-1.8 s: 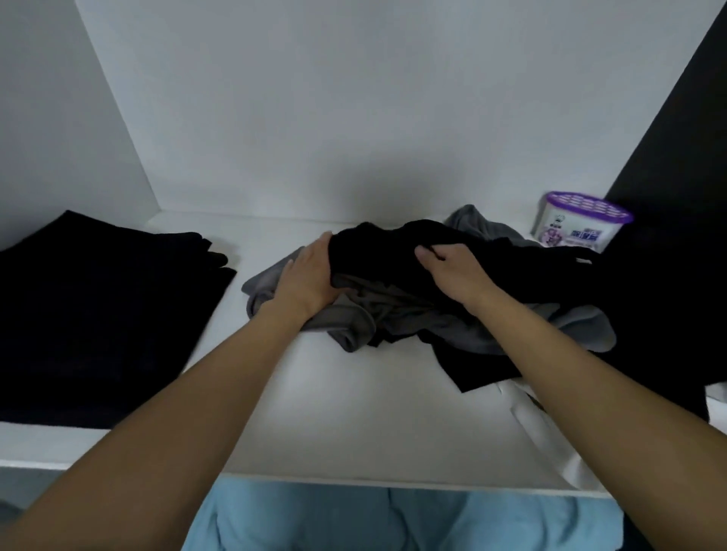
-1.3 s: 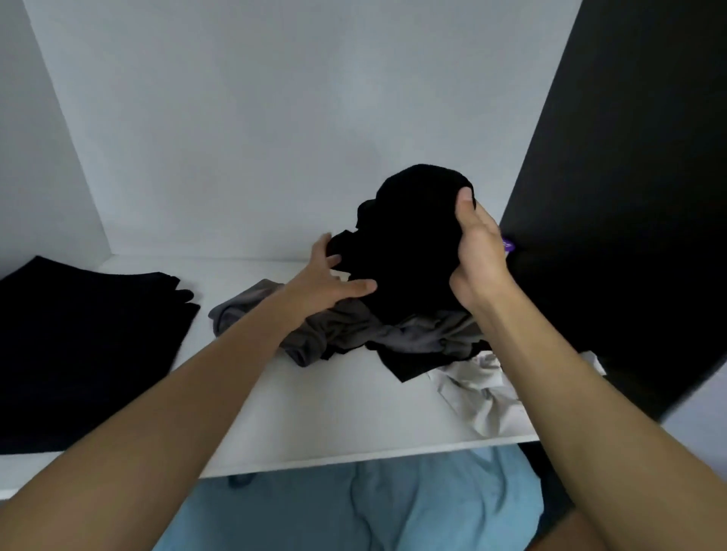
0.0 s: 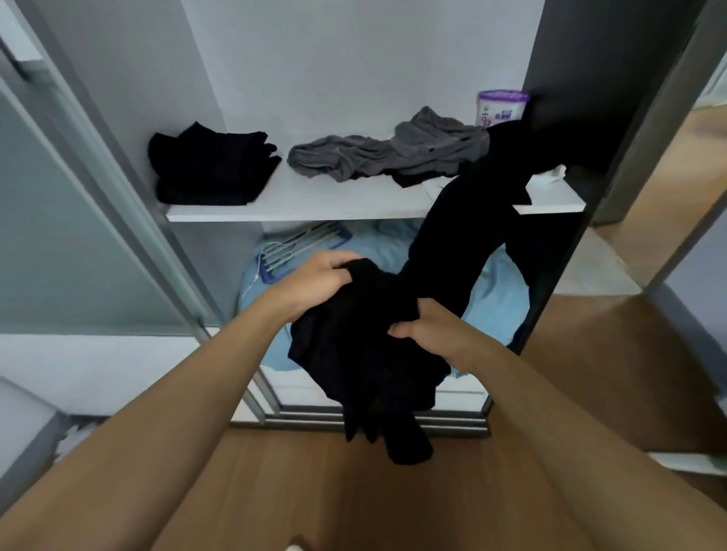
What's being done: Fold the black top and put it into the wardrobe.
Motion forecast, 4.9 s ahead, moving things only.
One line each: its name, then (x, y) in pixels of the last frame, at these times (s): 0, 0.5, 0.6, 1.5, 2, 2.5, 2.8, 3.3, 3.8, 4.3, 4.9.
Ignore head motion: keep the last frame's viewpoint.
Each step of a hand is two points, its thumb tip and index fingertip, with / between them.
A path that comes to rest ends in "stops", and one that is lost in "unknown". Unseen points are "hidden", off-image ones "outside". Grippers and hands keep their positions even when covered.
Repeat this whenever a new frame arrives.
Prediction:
black long-sleeved top: (373, 335) (341, 441) (322, 452) (255, 436) (274, 475) (275, 467) (279, 437) (265, 441) (266, 465) (289, 465) (301, 447)
left hand: (355, 279)/(379, 273) (294, 345)/(312, 352) (278, 353)/(288, 345) (260, 360)/(252, 371) (257, 339)/(256, 355) (241, 334)/(249, 346) (232, 364)/(212, 381) (237, 330)/(230, 340) (209, 345)/(201, 352) (216, 397)/(210, 398) (263, 375)/(275, 388)
right hand: (387, 332)/(380, 318) (370, 353)/(343, 347) (357, 366)/(326, 365) (285, 350)/(277, 363) (328, 351)/(321, 364) (338, 443)/(337, 457) (376, 375)/(375, 391) (350, 386)/(347, 408) (312, 444)/(321, 444) (376, 352)/(364, 353) (395, 384)/(392, 398)

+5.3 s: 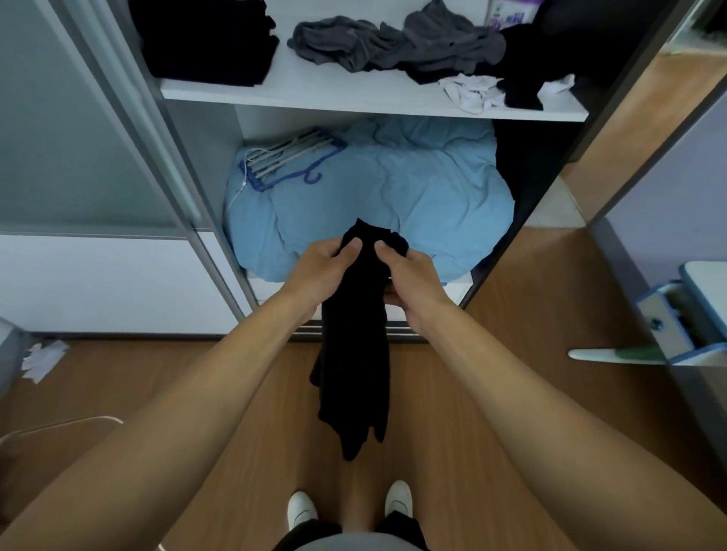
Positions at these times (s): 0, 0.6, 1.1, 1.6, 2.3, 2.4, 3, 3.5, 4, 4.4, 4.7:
black long-sleeved top: (356, 335) (367, 325) (369, 336) (365, 350) (360, 344) (356, 348) (339, 352) (338, 344) (328, 334) (350, 331) (356, 333)
left hand: (357, 238)/(371, 250) (373, 246)/(377, 272) (366, 258)/(357, 276) (335, 293)/(354, 291) (327, 317)/(324, 314) (306, 316)/(320, 316) (315, 318)/(309, 321) (279, 329)/(291, 329) (301, 300)/(310, 296) (324, 283)/(324, 282) (343, 309)/(344, 310)
right hand: (378, 245)/(370, 250) (378, 266)/(385, 257) (384, 261)/(380, 254) (367, 276)/(381, 282) (341, 277)/(354, 288) (348, 278)/(360, 290) (316, 276)/(360, 277) (346, 272)/(351, 276) (310, 253)/(312, 254) (317, 249)/(317, 251) (325, 250)/(326, 253)

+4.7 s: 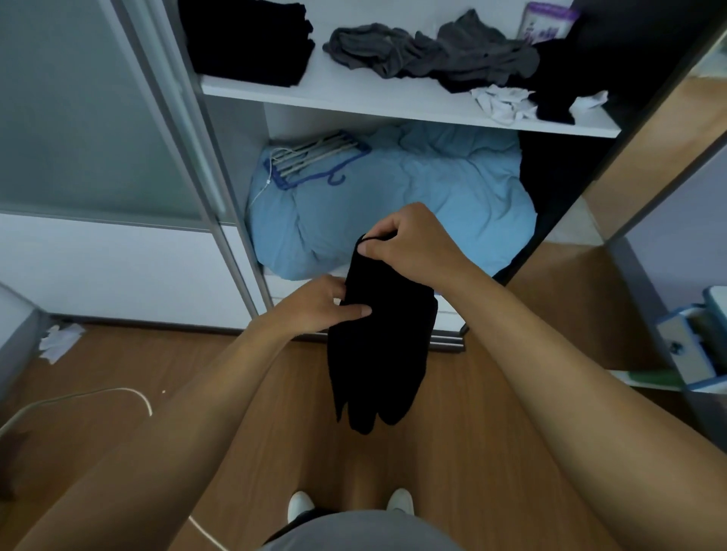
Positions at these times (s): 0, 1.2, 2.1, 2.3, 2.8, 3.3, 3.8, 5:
black long-sleeved top: (384, 332) (369, 316) (380, 314) (370, 332) (364, 339) (367, 361) (376, 364) (378, 349)
left hand: (370, 307)/(370, 309) (356, 354)/(355, 356) (307, 358)/(302, 367) (261, 327)/(259, 330) (256, 315)/(257, 327) (272, 315)/(280, 317) (299, 285)/(316, 284) (361, 280)/(378, 286)
right hand: (361, 247)/(361, 250) (371, 239)/(357, 237) (413, 236)/(406, 231) (426, 269)/(427, 271) (443, 268)/(421, 277) (394, 343)/(399, 328) (395, 331)/(369, 334) (413, 306)/(395, 322)

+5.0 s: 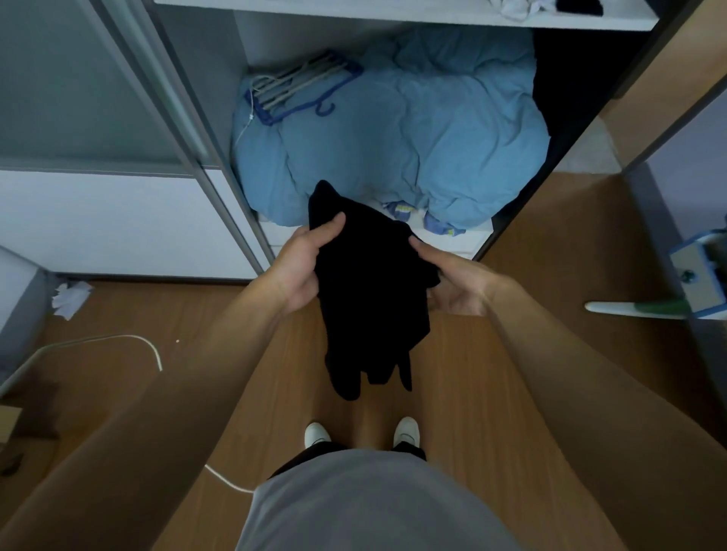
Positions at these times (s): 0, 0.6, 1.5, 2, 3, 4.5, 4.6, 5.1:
black long-sleeved top: (369, 290) (359, 273) (356, 284) (355, 280) (341, 328) (298, 272) (300, 277) (306, 298)
left hand: (347, 215)/(366, 221) (350, 198)/(365, 215) (336, 234)/(353, 239) (323, 221)/(337, 227) (318, 263)/(336, 261) (217, 215)/(245, 222) (226, 244)/(254, 241) (261, 248)/(285, 257)
right hand: (407, 243)/(389, 261) (398, 268)/(389, 274) (378, 244)/(371, 241) (391, 248)/(386, 243) (367, 305)/(387, 309) (344, 207)/(332, 210) (340, 207)/(327, 212) (402, 200)/(356, 220)

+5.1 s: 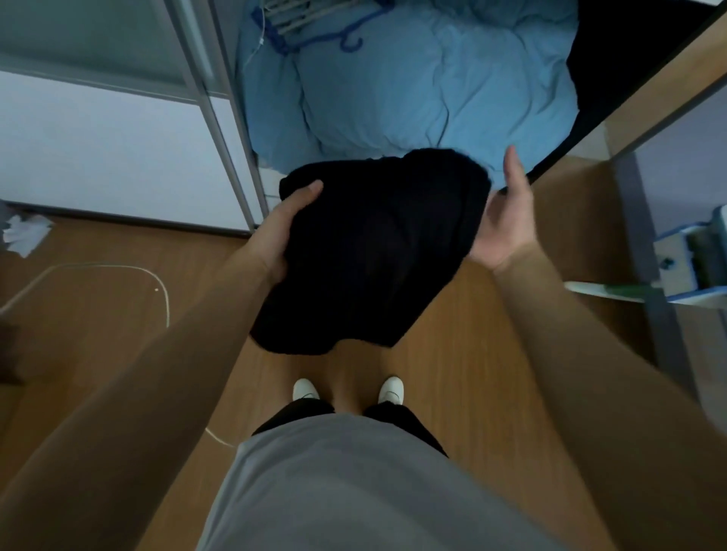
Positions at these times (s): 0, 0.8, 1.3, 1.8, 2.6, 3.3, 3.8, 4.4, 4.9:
black long-sleeved top: (366, 248) (322, 287) (358, 289) (316, 234) outside outside outside outside outside
left hand: (328, 187)/(344, 201) (275, 236)/(294, 253) (324, 249)/(322, 232) (299, 182)/(297, 155) outside outside outside outside outside
right hand: (491, 149)/(427, 168) (372, 249)/(362, 248) (422, 260)/(430, 252) (409, 221)/(398, 220) outside outside outside outside outside

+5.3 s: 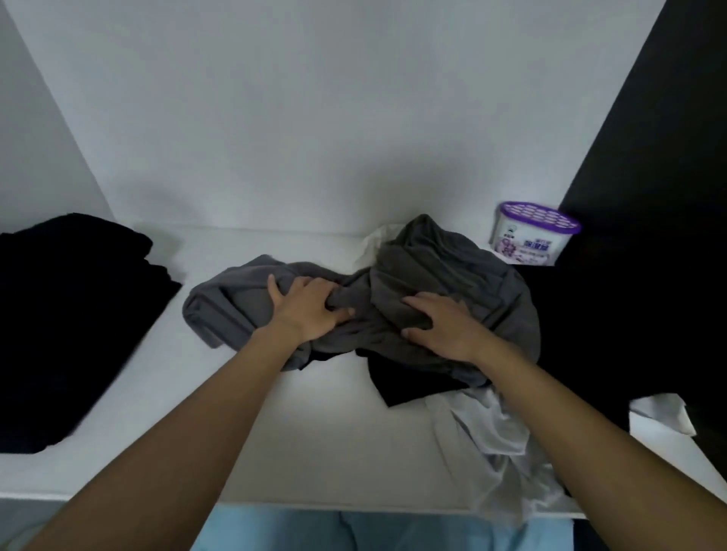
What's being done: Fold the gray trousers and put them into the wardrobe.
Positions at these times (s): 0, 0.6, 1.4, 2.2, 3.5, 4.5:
gray trousers: (375, 301) (407, 300) (199, 487) outside hidden hidden
left hand: (355, 306)/(342, 298) (339, 230)/(356, 230) (188, 495)/(194, 343) outside unknown
right hand: (402, 329)/(403, 297) (428, 290)/(437, 276) (265, 264)/(262, 264) unknown

